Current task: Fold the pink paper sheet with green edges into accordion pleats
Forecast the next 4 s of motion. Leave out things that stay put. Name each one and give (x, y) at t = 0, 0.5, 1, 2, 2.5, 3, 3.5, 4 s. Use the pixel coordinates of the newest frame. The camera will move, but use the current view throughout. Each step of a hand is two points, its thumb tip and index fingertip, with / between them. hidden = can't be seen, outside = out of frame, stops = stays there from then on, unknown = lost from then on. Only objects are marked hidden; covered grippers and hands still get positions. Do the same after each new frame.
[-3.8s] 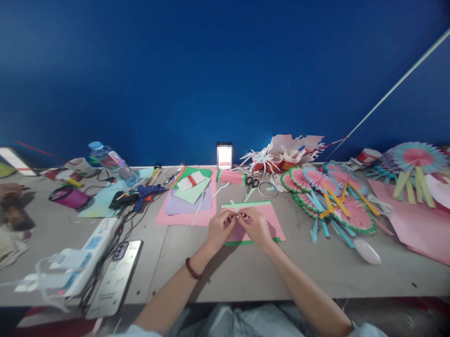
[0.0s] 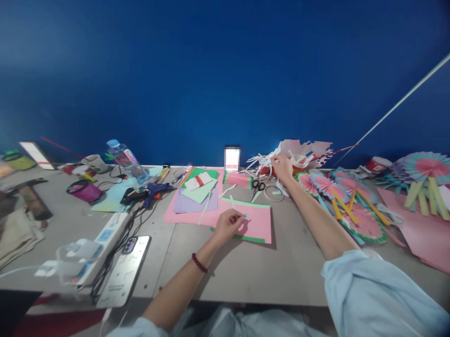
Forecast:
small green paper piece: (245, 216) (245, 217) (246, 217) (247, 216) (250, 220) (253, 225) (261, 227) (264, 241)
left hand: (243, 218)/(244, 220) (243, 219)/(244, 220) (243, 220)/(245, 220) (244, 217)/(245, 220) (246, 221)/(248, 223) (249, 226)/(252, 227) (252, 230)/(255, 226) (254, 236)/(257, 229)
right hand: (273, 159)/(270, 161) (270, 164)/(267, 166) (270, 168)/(266, 171) (253, 194)/(252, 200) (249, 215)/(252, 225) (253, 223)/(254, 226) (261, 225)/(262, 229) (266, 238)/(265, 243)

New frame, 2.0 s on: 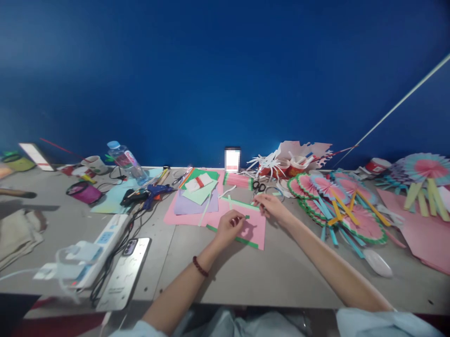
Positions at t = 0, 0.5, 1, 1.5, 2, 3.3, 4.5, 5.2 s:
small green paper piece: (247, 217) (251, 221) (253, 226) (262, 229) (265, 242) (263, 245) stops
left hand: (245, 219)/(246, 221) (247, 222)/(249, 225) (250, 228)/(253, 229) (253, 232)/(256, 228) (254, 238)/(258, 231) (256, 243)/(259, 245) (254, 252)/(260, 251) (255, 253)/(258, 252)
right hand: (254, 196)/(253, 201) (250, 217)/(253, 226) (254, 224)/(255, 227) (262, 226)/(263, 230) (267, 240)/(266, 245) (265, 245)/(267, 248) (264, 245)/(266, 248) (275, 238)/(273, 242)

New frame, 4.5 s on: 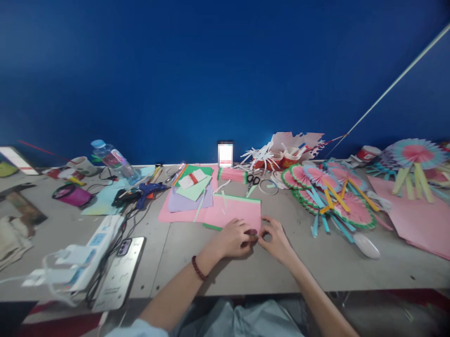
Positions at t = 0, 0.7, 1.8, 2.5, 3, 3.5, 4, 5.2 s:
pink paper sheet with green edges: (235, 215) (235, 215) (236, 216) (248, 221) (253, 223) (253, 229) stops
light green paper strip: (250, 191) (250, 191) (250, 191) (250, 191) (250, 191) (244, 197) (245, 200) (231, 190)
left hand: (249, 244)/(255, 242) (251, 245)/(253, 244) (252, 243)/(252, 241) (245, 228)/(252, 222) (238, 222)/(242, 221) (249, 237)/(246, 221) (248, 237)/(245, 224) (235, 195)/(234, 198)
right hand: (259, 237)/(261, 240) (269, 229)/(267, 233) (265, 250)/(253, 241) (282, 245)/(273, 242) (262, 191)/(255, 188) (250, 184)/(246, 181) (245, 190)/(253, 186) (238, 207)/(227, 182)

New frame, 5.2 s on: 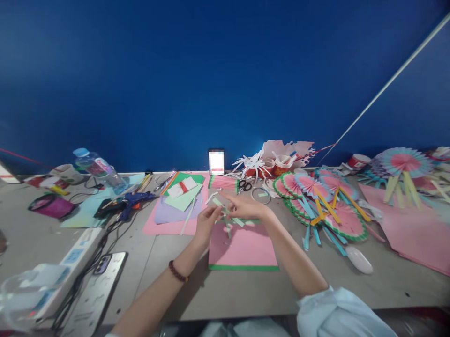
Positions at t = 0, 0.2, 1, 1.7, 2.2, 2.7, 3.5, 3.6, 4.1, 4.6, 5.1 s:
light green paper strip: (219, 201) (218, 189) (222, 182) (214, 175) (217, 177) (218, 183) (221, 189) (222, 188) (219, 184) (212, 179) (223, 182)
thin white tape roll: (261, 196) (261, 195) (261, 192) hidden hidden (254, 191) (237, 184) (237, 185) (236, 192) (238, 195) (243, 207)
left hand: (224, 206)/(223, 209) (225, 190)/(223, 196) (226, 184)/(222, 187) (219, 178)/(214, 183) (222, 179)/(215, 181) (222, 187)/(215, 191) (230, 189)/(229, 190) (229, 188)/(227, 189) (221, 180)/(217, 181) (215, 177)/(211, 176) (225, 182)/(222, 185)
right hand: (227, 219)/(217, 191) (241, 209)/(237, 192) (268, 193)/(265, 196) unknown

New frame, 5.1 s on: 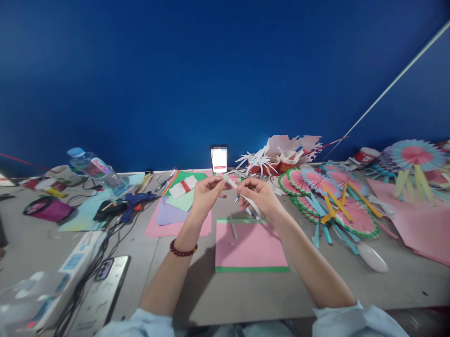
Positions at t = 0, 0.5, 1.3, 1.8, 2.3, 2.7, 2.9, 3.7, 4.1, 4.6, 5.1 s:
thin white tape roll: (251, 206) (251, 207) (250, 207) (250, 208) (248, 210) (248, 209) (249, 209) (249, 207) (241, 205) stops
right hand: (236, 187)/(239, 191) (235, 185)/(241, 189) (235, 185)/(241, 190) (234, 185)/(241, 190) (232, 191)/(237, 191) (232, 191)/(237, 188) (233, 191)/(235, 190) (234, 190)/(238, 187) (232, 193)/(235, 183) stops

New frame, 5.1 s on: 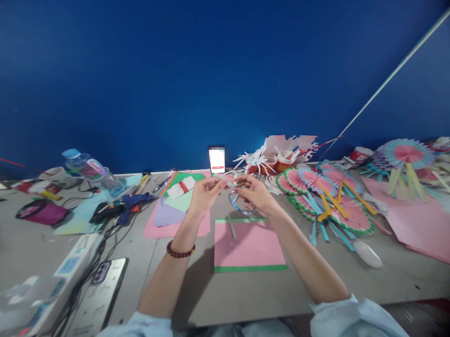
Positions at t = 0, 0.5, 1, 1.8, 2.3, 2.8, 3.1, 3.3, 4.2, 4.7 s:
light green paper strip: (231, 182) (222, 180) stops
right hand: (233, 190)/(235, 181) (231, 188)/(234, 186) (230, 189)/(232, 187) (230, 190)/(230, 188) (231, 189)/(228, 189) (231, 189)/(233, 193) (232, 189)/(231, 193) (231, 188)/(234, 192) (231, 186)/(232, 187) (232, 188)/(231, 187)

